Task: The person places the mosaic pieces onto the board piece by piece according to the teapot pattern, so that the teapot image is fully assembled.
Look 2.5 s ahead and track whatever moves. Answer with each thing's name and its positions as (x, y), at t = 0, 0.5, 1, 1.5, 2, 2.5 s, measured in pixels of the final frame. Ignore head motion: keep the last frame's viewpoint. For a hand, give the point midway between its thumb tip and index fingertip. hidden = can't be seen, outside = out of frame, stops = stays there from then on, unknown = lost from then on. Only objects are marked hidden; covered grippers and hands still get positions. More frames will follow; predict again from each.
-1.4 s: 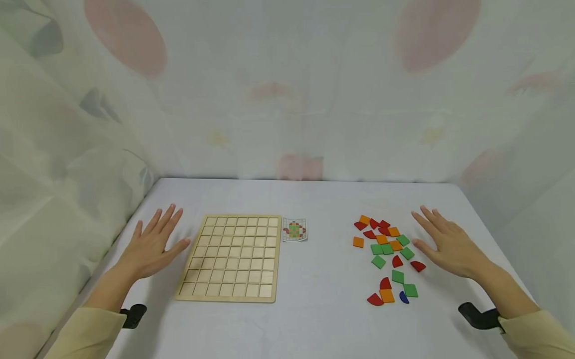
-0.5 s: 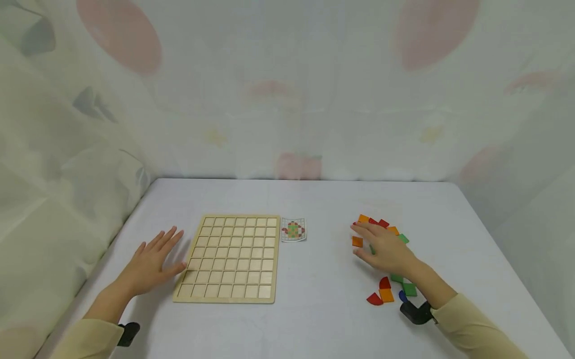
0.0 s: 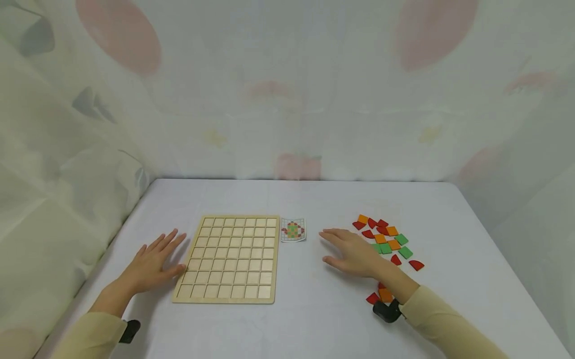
wooden grid board: (229, 257) (229, 257) (229, 257) (230, 257) (246, 256) (258, 256)
teapot pattern card: (293, 229) (293, 229) (293, 229) (293, 229) (305, 227) (318, 226)
left hand: (177, 251) (182, 256) (183, 256) (185, 256) (197, 258) (209, 259)
right hand: (316, 248) (294, 246) (281, 246) (283, 246) (295, 245) (309, 244)

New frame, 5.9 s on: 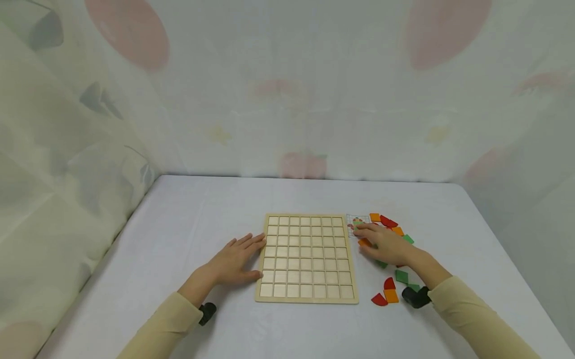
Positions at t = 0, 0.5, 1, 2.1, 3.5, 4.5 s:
blue semicircle tile: hidden (408, 297) (408, 297) (409, 298) (408, 294) (358, 249)
right hand: (352, 241) (376, 234) (397, 266) (402, 307) (403, 298) (353, 252)

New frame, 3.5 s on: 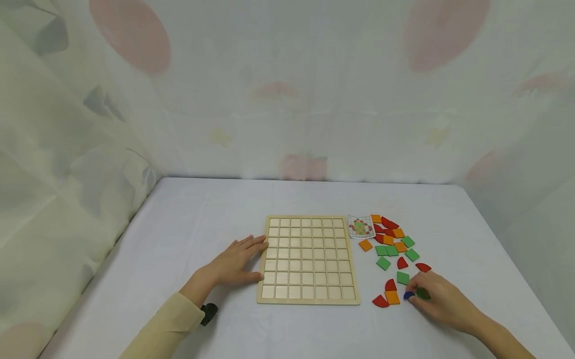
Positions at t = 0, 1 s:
blue semicircle tile: (409, 295) (359, 250)
right hand: (404, 299) (354, 253)

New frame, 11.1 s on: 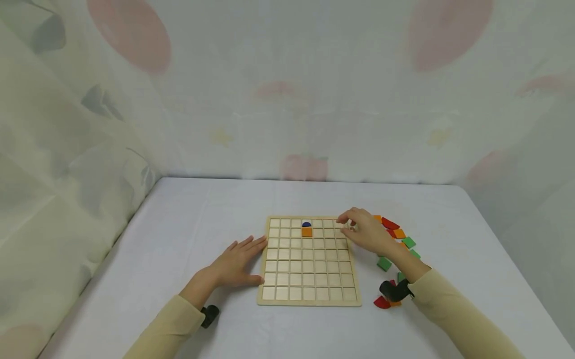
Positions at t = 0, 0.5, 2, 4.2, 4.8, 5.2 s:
red quarter-circle tile: (381, 303) (381, 303) (380, 295) (371, 290) (354, 269) (328, 254)
right hand: (334, 228) (357, 260) (368, 300) (365, 292) (347, 273) (322, 256)

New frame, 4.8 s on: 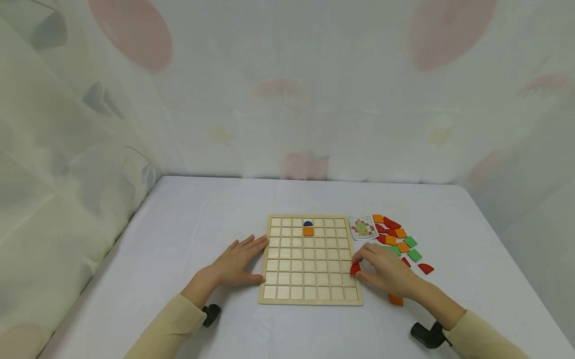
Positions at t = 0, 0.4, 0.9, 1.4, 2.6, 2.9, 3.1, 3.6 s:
red quarter-circle tile: (355, 268) (330, 253) (309, 236) (299, 229) stops
right hand: (348, 272) (324, 256) (303, 238) (292, 230) stops

